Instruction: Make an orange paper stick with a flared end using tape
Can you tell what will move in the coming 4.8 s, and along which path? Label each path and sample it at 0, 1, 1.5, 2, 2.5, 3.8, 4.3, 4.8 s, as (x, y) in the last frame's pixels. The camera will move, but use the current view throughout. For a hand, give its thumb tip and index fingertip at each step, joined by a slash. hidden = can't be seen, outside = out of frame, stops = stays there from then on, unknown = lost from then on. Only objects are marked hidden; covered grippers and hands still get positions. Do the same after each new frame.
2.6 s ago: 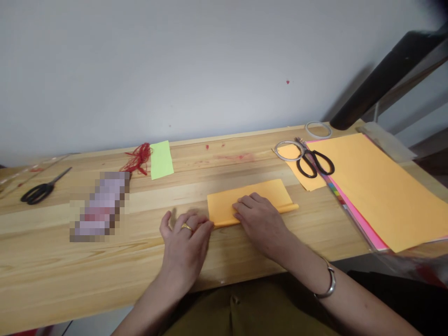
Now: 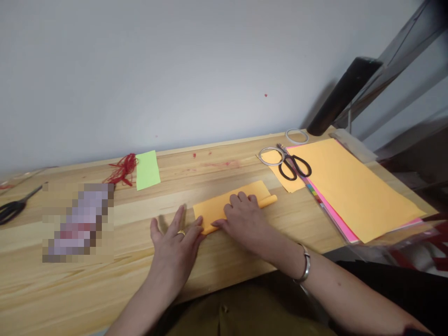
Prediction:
left hand: (199, 230)/(203, 224) (198, 230)/(204, 224) (199, 230)/(204, 227) (198, 232)/(204, 229) (200, 232)/(204, 228) (200, 233)/(202, 235) (199, 239)/(202, 241) (195, 235)/(201, 239)
right hand: (214, 222)/(230, 216) (213, 231)/(212, 231) (271, 200)/(274, 204) (202, 280)/(205, 225) (268, 224)/(276, 195) (208, 233)/(210, 237) (209, 240)/(210, 243) (210, 236)/(211, 240)

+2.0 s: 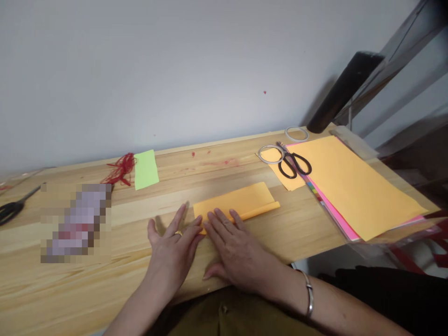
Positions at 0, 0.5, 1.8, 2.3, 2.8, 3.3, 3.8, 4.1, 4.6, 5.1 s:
left hand: (197, 232)/(203, 228) (199, 232)/(203, 228) (199, 232)/(201, 235) (198, 238)/(201, 240) (194, 235)/(200, 239) (189, 240)/(197, 239) (194, 239)/(201, 238) (188, 238)/(195, 231) (194, 242)/(204, 235) (193, 241)/(204, 235)
right hand: (201, 279)/(204, 225) (267, 223)/(275, 194) (207, 233)/(209, 236) (208, 240)/(210, 242) (209, 236)/(210, 239) (208, 232)/(210, 237) (207, 234)/(207, 238) (207, 233)/(207, 237) (207, 232)/(207, 235) (222, 227)/(224, 229)

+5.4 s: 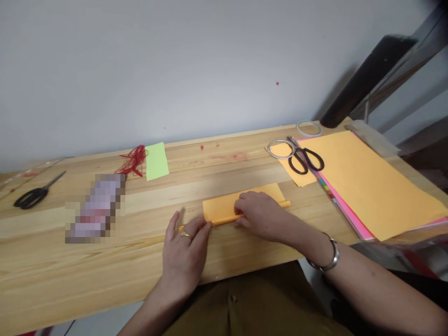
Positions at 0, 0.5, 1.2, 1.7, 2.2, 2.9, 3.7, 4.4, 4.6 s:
left hand: (200, 232)/(214, 225) (202, 234)/(215, 231) (200, 232)/(212, 231) (198, 228)/(212, 225) (202, 222)/(211, 220) (202, 222)/(204, 215) (205, 222)/(209, 221) (205, 220)/(210, 220) (205, 218)/(209, 219)
right hand: (236, 221)/(239, 216) (235, 224)/(239, 218) (296, 203)/(301, 201) (261, 211)/(261, 215) (258, 207)/(259, 212) (258, 207)/(258, 210) (261, 211)/(259, 209) (227, 218)/(227, 219) (222, 218)/(227, 218)

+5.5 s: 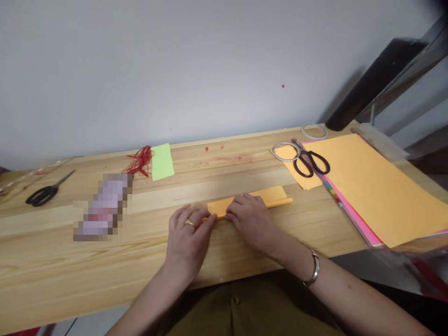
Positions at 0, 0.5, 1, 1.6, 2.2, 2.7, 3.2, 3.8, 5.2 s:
left hand: (208, 222)/(215, 217) (209, 221)/(218, 216) (207, 222)/(217, 214) (200, 229)/(215, 220) (203, 231)/(217, 222) (198, 229)/(212, 218) (203, 225)/(212, 220) (200, 224)/(201, 215) (202, 218)/(207, 216)
right hand: (227, 214)/(229, 216) (228, 212)/(229, 216) (225, 216)/(223, 218) (250, 213)/(254, 212) (208, 250)/(213, 206) (276, 230)/(281, 198) (237, 219)/(234, 221) (239, 218)/(237, 222) (236, 209)/(237, 215)

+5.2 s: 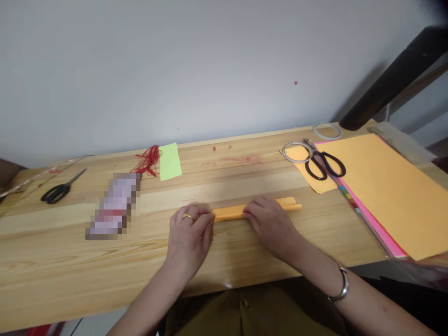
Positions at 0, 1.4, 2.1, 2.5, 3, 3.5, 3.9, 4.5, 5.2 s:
rolled orange paper: (250, 211) (251, 209) (246, 212) (229, 225) (227, 229) (248, 226) stops
thin white tape roll: (297, 153) (297, 153) (297, 153) (297, 153) (298, 151) (269, 154) (240, 198) (238, 200) (237, 201)
left hand: (210, 220)/(215, 218) (214, 223)/(225, 216) (217, 212)/(224, 207) (217, 197)/(223, 197) (214, 203)/(223, 193) (227, 215)/(224, 211) (223, 230)/(228, 223) (215, 236)/(225, 226) (216, 235)/(227, 226)
right hand: (246, 211)/(246, 218) (239, 220)/(236, 220) (284, 227)/(280, 230) (238, 262)/(240, 266) (293, 155)/(292, 156) (272, 166)/(265, 168) (235, 211)/(235, 216) (234, 213)/(234, 220) (235, 216)/(232, 221)

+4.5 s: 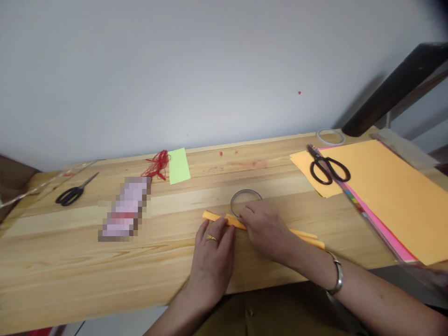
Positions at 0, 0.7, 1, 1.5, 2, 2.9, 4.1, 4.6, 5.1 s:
thin white tape roll: (246, 203) (245, 204) (245, 204) (247, 202) (246, 207) (264, 215) (259, 207) (260, 206) (262, 198)
left hand: (224, 239)/(234, 228) (226, 238)/(236, 228) (226, 238)/(235, 229) (225, 239)/(234, 228) (227, 232)/(230, 220) (225, 228)/(228, 223) (226, 235)/(238, 225) stops
right hand: (243, 216)/(242, 223) (243, 219)/(240, 224) (242, 219)/(240, 224) (237, 217)/(232, 211) (244, 225)/(245, 231) (257, 219)/(252, 222) (252, 219)/(244, 215) (255, 219)/(248, 219) (250, 212)/(248, 212)

